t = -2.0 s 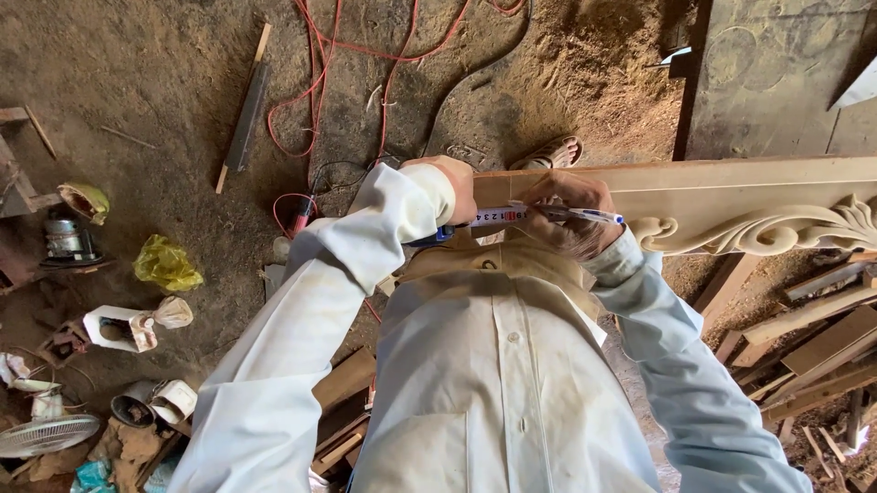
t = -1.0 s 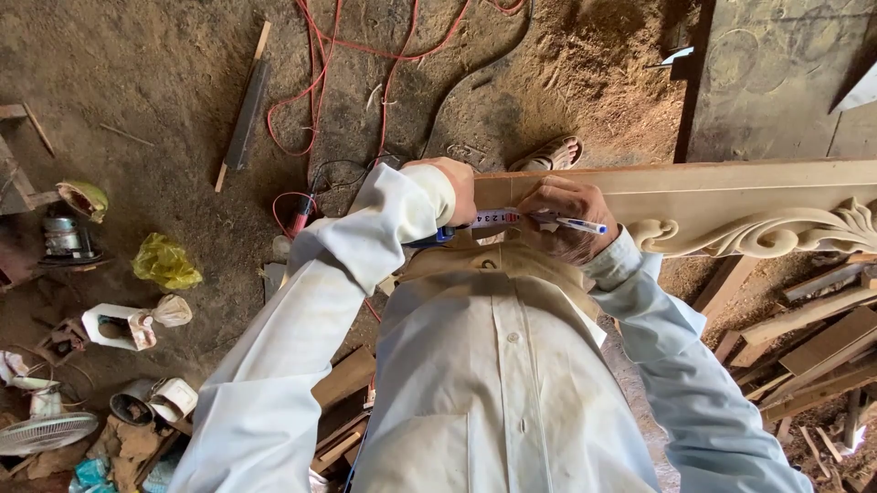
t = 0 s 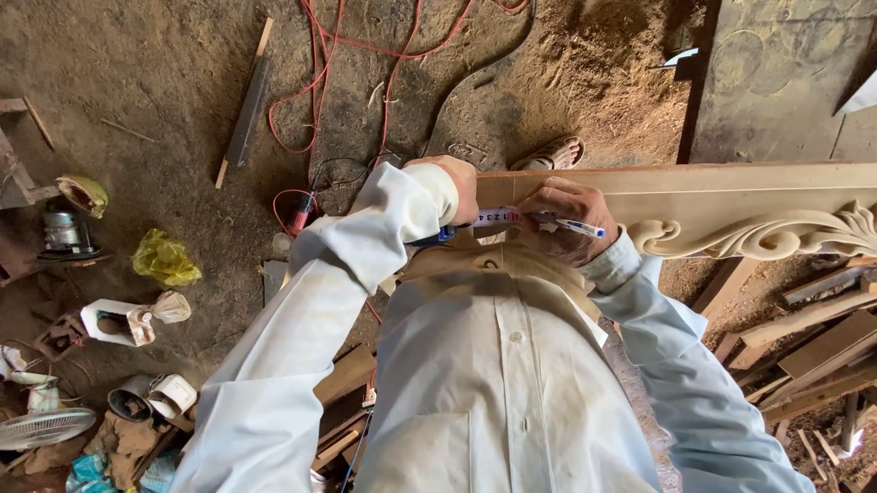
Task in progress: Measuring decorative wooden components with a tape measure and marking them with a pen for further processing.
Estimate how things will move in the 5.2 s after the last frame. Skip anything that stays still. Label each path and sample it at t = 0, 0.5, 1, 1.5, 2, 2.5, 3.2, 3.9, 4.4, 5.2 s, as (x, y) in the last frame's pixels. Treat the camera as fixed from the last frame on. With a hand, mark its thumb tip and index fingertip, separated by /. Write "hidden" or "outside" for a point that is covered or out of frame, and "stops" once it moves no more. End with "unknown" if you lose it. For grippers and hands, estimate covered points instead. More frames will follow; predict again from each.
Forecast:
blue and black tape measure: (437, 234) (438, 234) (439, 237) (441, 259) (456, 328) (696, 358) outside outside outside outside
white and blue pen: (567, 225) (568, 225) (568, 225) (649, 250) (649, 337) outside outside outside outside outside
left hand: (470, 203)/(454, 214) (470, 208)/(456, 211) (470, 210)/(457, 211) (468, 236)/(463, 246) (502, 296)/(495, 306) (702, 332)/(676, 331) outside outside outside outside
right hand: (518, 216)/(521, 214) (522, 215)/(522, 212) (519, 218)/(521, 212) (612, 225)/(600, 207) (603, 320)/(614, 307) (846, 373)/(849, 374) outside outside outside outside

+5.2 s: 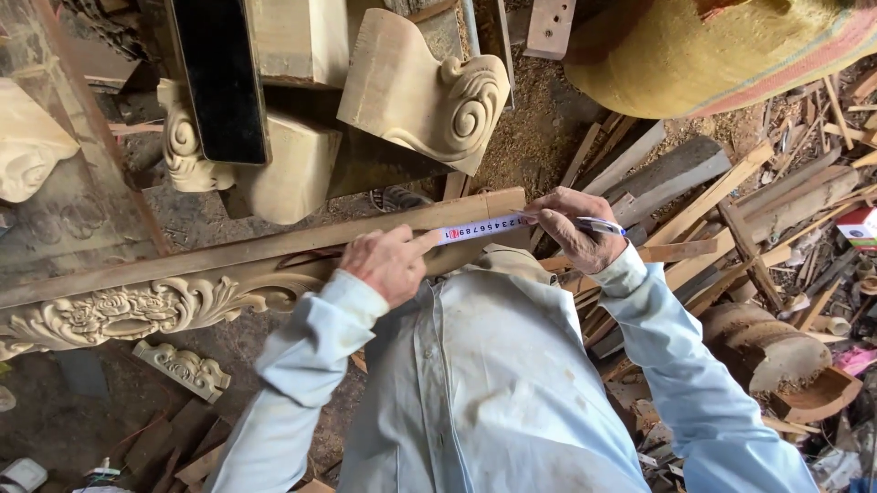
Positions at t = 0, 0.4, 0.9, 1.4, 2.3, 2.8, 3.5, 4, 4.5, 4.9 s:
blue and black tape measure: (428, 246) (434, 244) (436, 243) (436, 245) (438, 244) (438, 244) (438, 244) (438, 244) (437, 243) (424, 308)
white and blue pen: (592, 223) (591, 224) (591, 224) (563, 227) (560, 229) (558, 229) (558, 228) (558, 227) (572, 216) (539, 260)
left hand: (413, 257)/(445, 235) (421, 252)/(444, 233) (422, 252)/(448, 232) (422, 253)/(448, 232) (422, 254)/(448, 232) (423, 255)/(449, 233) (423, 253)/(449, 232) (424, 253)/(448, 234) (424, 253)/(449, 235) (447, 287)/(468, 223)
right hand: (535, 212)/(523, 209) (532, 211)/(523, 206) (536, 215)/(530, 210) (517, 228)/(519, 221) (514, 228)/(516, 220) (513, 228)/(516, 220) (510, 226)/(515, 218) (510, 226)/(516, 219) (535, 207)/(528, 196) (516, 243)/(504, 232)

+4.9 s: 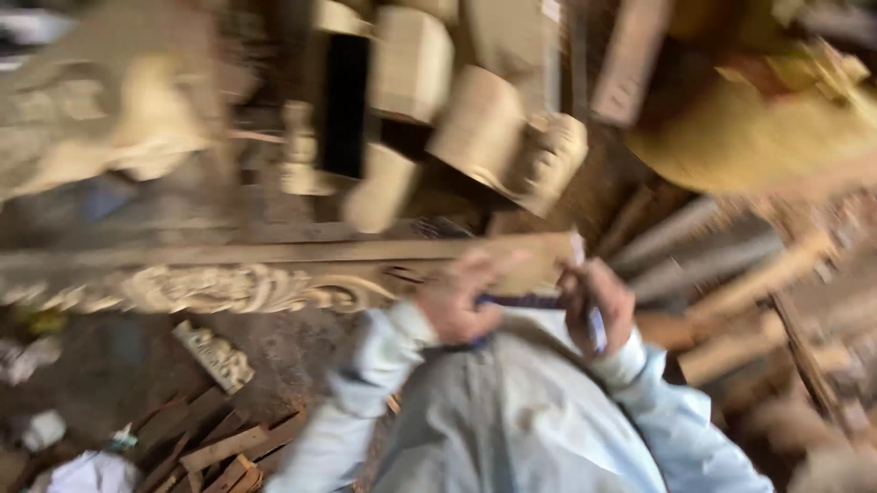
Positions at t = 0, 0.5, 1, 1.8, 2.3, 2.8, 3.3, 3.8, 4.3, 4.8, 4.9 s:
blue and black tape measure: (473, 326) (314, 265) (194, 219) stops
white and blue pen: (589, 299) (631, 239) (623, 252) (523, 300) (509, 326) (512, 337) (527, 361) (499, 333) stops
triangular metal try square with wooden handle: (103, 200) (103, 200) (197, 242) (360, 316) (462, 276) (470, 274) stops
left hand: (502, 308)/(530, 254) (300, 241)/(295, 197) (129, 172)/(139, 195) (313, 342)/(344, 286) (427, 255)/(446, 247) (443, 252)/(456, 235) (442, 264)/(455, 241) stops
right hand: (570, 280)/(559, 267) (597, 222)/(606, 205) (613, 249)/(618, 225) (503, 282)/(512, 262) (488, 312)/(511, 291) (493, 319)/(513, 300) (524, 343)/(536, 318) (488, 309)/(495, 304) (488, 311)/(492, 303) stops

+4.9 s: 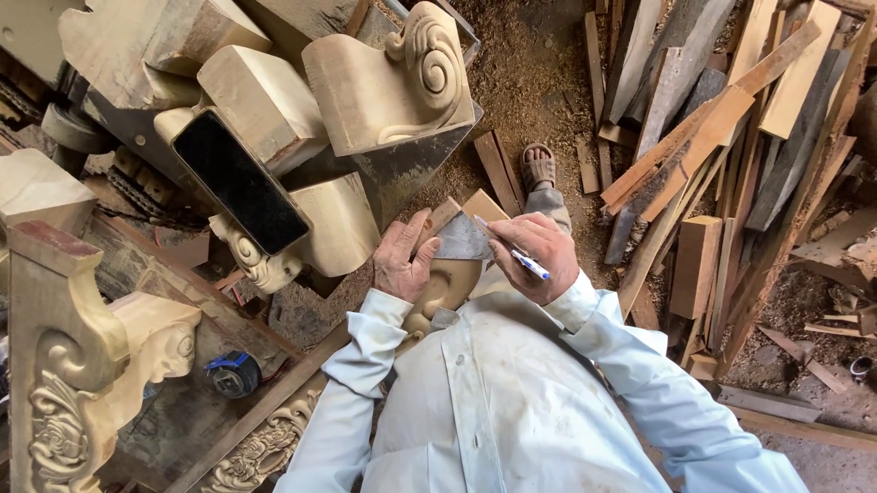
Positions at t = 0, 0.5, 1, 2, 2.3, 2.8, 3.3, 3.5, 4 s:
white and blue pen: (517, 252) (519, 265) (531, 272) (508, 247) (532, 250) (526, 248) (618, 270) (630, 316) (575, 342)
triangular metal try square with wooden handle: (456, 231) (456, 233) (457, 233) (456, 233) (457, 233) (457, 234) (459, 234) (455, 242) (462, 380)
left hand: (435, 238)/(426, 210) (436, 238)/(426, 211) (436, 237)/(427, 212) (434, 237)/(427, 212) (433, 237)/(426, 212) (433, 237)/(425, 212) (435, 237)/(426, 212) (439, 250)/(432, 225) (428, 364)/(441, 344)
right hand: (493, 239)/(488, 229) (492, 251)/(486, 242) (500, 259)/(495, 255) (478, 238)/(473, 231) (494, 241)/(486, 234) (492, 241)/(483, 231) (574, 271)/(559, 257) (598, 292)/(589, 277) (545, 327)/(537, 321)

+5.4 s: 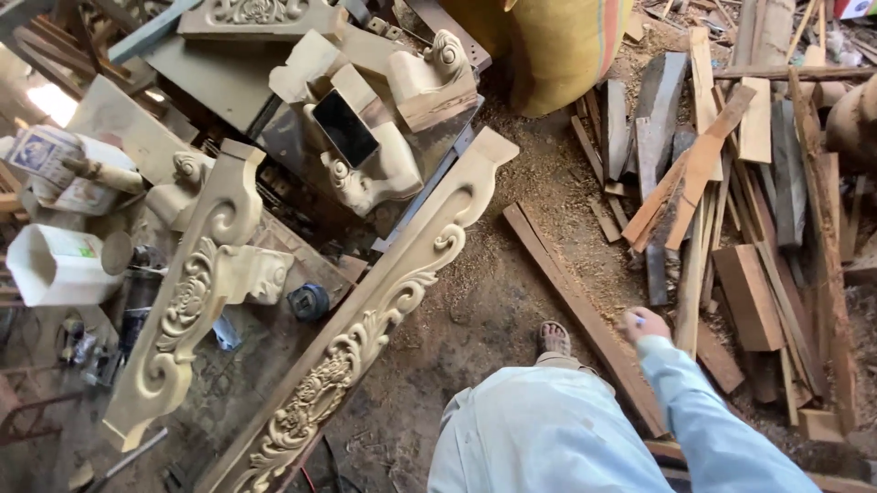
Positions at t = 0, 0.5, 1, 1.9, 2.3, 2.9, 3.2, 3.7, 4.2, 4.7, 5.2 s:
white and blue pen: (639, 320) (591, 370) (539, 342) (514, 162) (349, 363) outside outside outside outside outside outside
triangular metal try square with wooden handle: hidden hidden outside (232, 456) outside outside outside outside outside outside outside
right hand: (623, 314)/(622, 312) (577, 364)/(579, 361) (524, 326)/(522, 331) (500, 138)/(506, 124) (337, 372)/(335, 370) outside outside outside outside outside outside

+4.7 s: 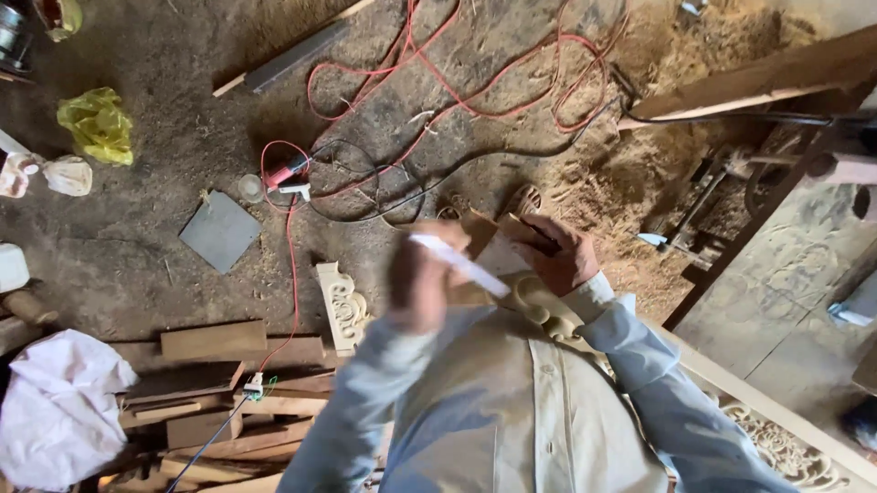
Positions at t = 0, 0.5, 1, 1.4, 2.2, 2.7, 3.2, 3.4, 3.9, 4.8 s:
white and blue pen: (459, 264) (411, 302) (412, 259) (442, 258) (466, 257) (473, 246) (468, 247) (431, 288) (414, 298) (447, 200)
triangular metal try square with wooden handle: (507, 248) (503, 248) (499, 245) (498, 244) (501, 244) (503, 244) (502, 244) (499, 244) (500, 245) (517, 210)
left hand: (444, 241)/(457, 247) (396, 282)/(390, 287) (397, 266)/(410, 248) (440, 272)/(449, 253) (473, 267)/(480, 245) (476, 261)/(485, 241) (471, 261)/(477, 242) (450, 288)/(458, 276) (429, 302)/(436, 291) (444, 215)/(456, 191)
right hand: (519, 248)/(521, 224) (499, 245)/(507, 219) (502, 245)/(509, 218) (499, 241)/(508, 215) (500, 243)/(509, 215) (502, 239)/(511, 211) (502, 238)/(510, 211) (504, 238)/(511, 212) (507, 240)/(515, 214) (515, 234)/(513, 208)

